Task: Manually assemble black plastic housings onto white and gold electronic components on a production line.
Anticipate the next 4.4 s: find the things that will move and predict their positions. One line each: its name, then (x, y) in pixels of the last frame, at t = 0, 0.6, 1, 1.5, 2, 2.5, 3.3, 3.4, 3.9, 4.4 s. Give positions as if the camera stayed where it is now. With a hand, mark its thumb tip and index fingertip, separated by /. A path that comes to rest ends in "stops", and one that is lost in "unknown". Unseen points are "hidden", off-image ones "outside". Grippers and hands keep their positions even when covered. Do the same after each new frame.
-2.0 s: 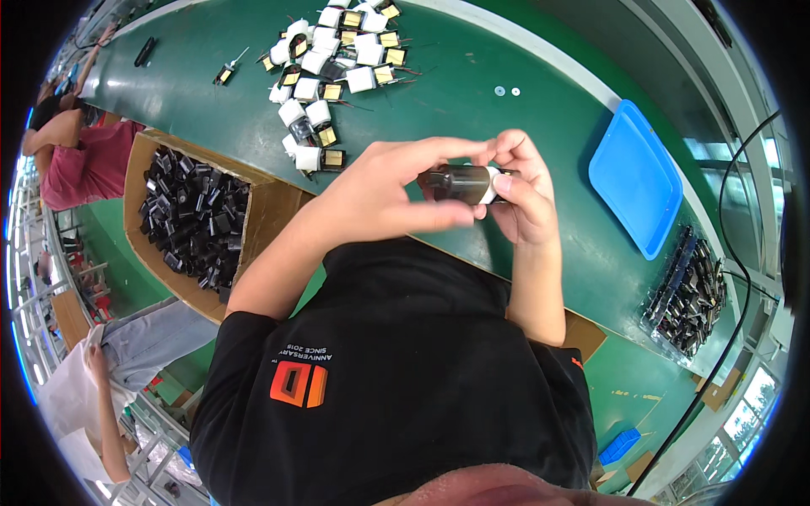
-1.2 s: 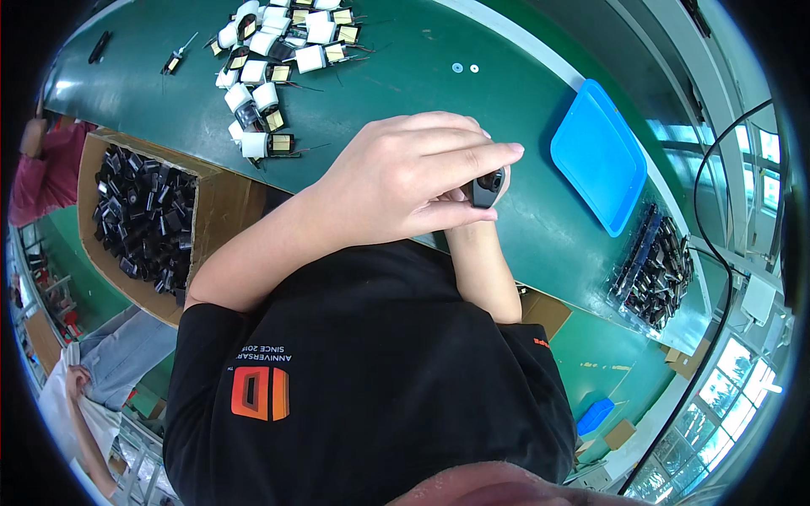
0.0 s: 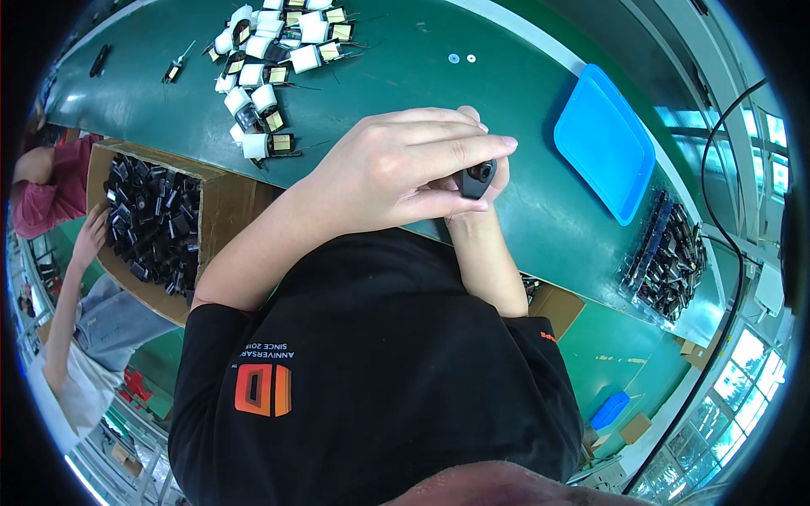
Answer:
black translucent plastic housing: (477, 178) (473, 177) (466, 167) (468, 147) (461, 161) (540, 322) hidden hidden hidden hidden
black translucent plastic housing: hidden hidden hidden hidden hidden hidden hidden (191, 210) (141, 170) (289, 118)
white and gold electronic component: hidden hidden hidden hidden outside outside outside outside outside (371, 84)
left hand: (478, 206)/(508, 146) (476, 204)/(504, 148) (468, 193)/(494, 138) (452, 185)/(461, 61) (472, 207)/(478, 90) (174, 147)/(163, 118) (205, 206)/(190, 195) (204, 208)/(190, 204) (132, 191)/(133, 147) (253, 133)/(280, 83)
right hand: (485, 150)/(480, 129) (479, 149)/(473, 134) (482, 159)/(466, 121) (473, 181)/(447, 99) (473, 203)/(446, 118) (537, 344)/(535, 305) outside outside (521, 7)/outside (436, 129)/(435, 85)

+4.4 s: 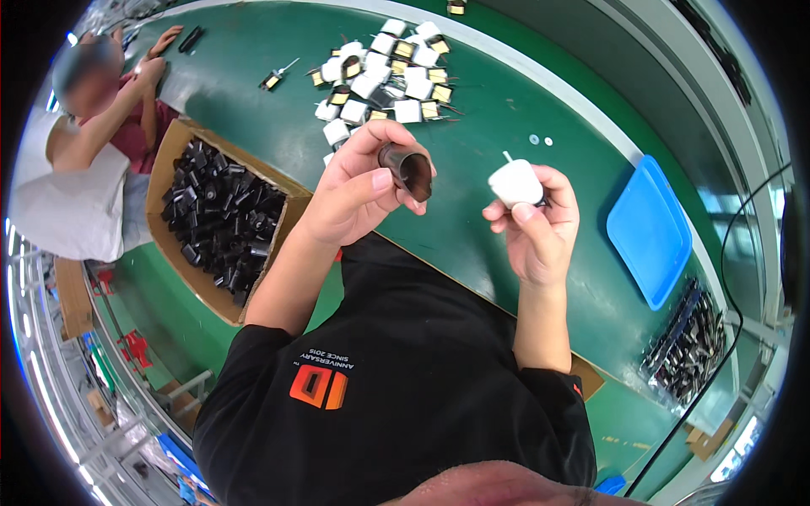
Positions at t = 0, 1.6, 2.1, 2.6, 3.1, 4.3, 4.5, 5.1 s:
black translucent plastic housing: (408, 171) (538, 250) (554, 245) (551, 245) (549, 239) (548, 239) (545, 247) (553, 225)
white and gold electronic component: (518, 185) hidden hidden hidden hidden hidden hidden (555, 211)
left hand: (375, 174)/(403, 136) (524, 269)/(559, 220) (548, 274)/(575, 225) (540, 270)/(572, 225) (540, 264)/(571, 219) (539, 268)/(567, 219) (534, 272)/(564, 225) (526, 262)/(549, 148)
right hand: (520, 207)/(524, 168) (545, 228)/(534, 191) (552, 214)/(542, 188) (557, 217)/(543, 193) (541, 208)/(527, 193) (547, 215)/(540, 192) (552, 230)/(543, 198) (547, 257)/(549, 179)

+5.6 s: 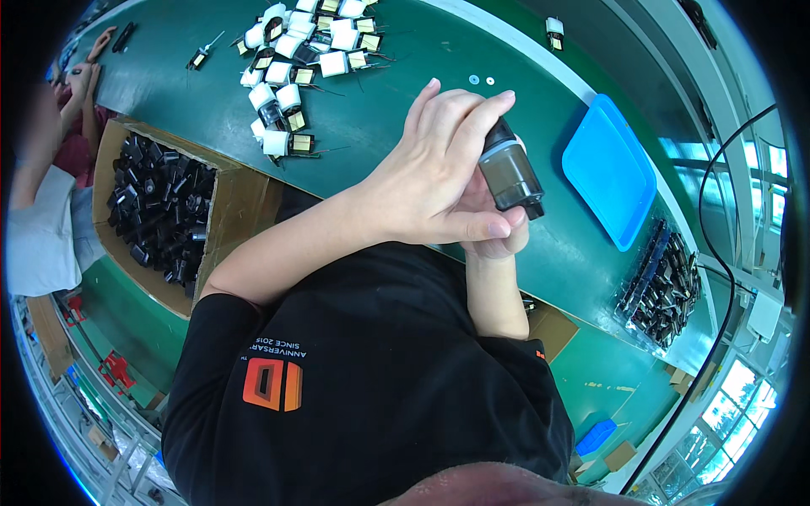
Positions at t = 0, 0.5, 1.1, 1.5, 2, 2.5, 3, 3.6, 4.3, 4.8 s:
black translucent plastic housing: hidden hidden hidden hidden hidden (164, 182) (250, 124) (328, 122) (395, 146) (396, 137)
white and gold electronic component: (554, 33) (554, 33) (554, 33) (593, 49) (544, 33) (486, 21) (426, 18) (408, 124) (452, 147) (450, 139)
white and gold electronic component: hidden hidden outside outside outside (385, 28) (398, 45) stops
left hand: (508, 240)/(503, 99) (499, 201)/(511, 104) (147, 175)/(136, 168) (194, 193)/(178, 180) (203, 209)/(195, 202) (169, 186)/(160, 183) (264, 147)/(258, 96) (332, 154)/(330, 95) (393, 170)/(412, 124) (394, 159)/(413, 115)
right hand: (519, 216)/(495, 131) (509, 207)/(504, 132) (509, 346)/(519, 333) (573, 55)/(593, 47) outside (387, 34)/(407, 11) (425, 28)/(439, 21) (424, 157)/(431, 114) (438, 166)/(443, 138) (432, 159)/(440, 128)

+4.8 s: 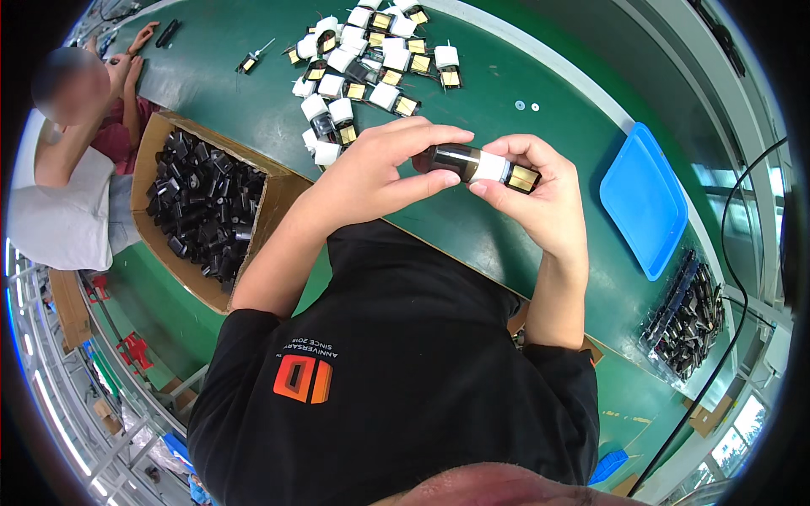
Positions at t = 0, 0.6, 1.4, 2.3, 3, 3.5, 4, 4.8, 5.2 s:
black translucent plastic housing: (448, 161) (475, 178) (531, 209) (528, 202) (522, 203) (536, 190) (461, 161) (527, 168) (513, 179)
white and gold electronic component: (505, 172) (507, 179) hidden hidden hidden hidden hidden (496, 141) hidden
left hand: (446, 182)/(465, 140) (466, 224)/(492, 160) (532, 238)/(552, 185) (529, 232)/(553, 182) (522, 235)/(552, 183) (534, 239)/(551, 186) (442, 196)/(446, 145) (495, 189)/(515, 100) (515, 215)/(510, 125)
right hand: (481, 184)/(489, 154) (503, 192)/(505, 162) (540, 194)/(531, 160) (528, 179)/(524, 152) (522, 181)/(516, 155) (573, 179)/(540, 129) (451, 190)/(457, 107) (551, 208)/(509, 123) (523, 194)/(502, 135)

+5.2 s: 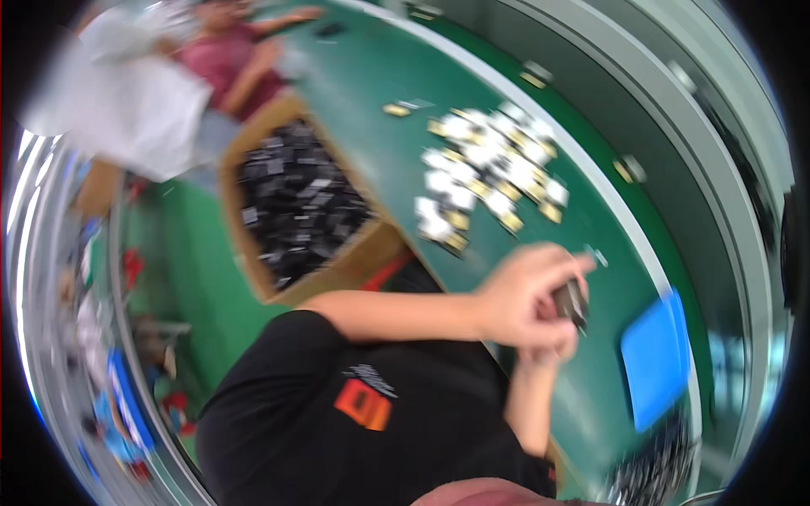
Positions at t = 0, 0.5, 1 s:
left hand: (564, 330)/(586, 264) (377, 184)/(365, 140) (70, 212)/(66, 223)
right hand: (573, 317)/(571, 267) (541, 450)/(543, 439) (476, 355)/(469, 346)

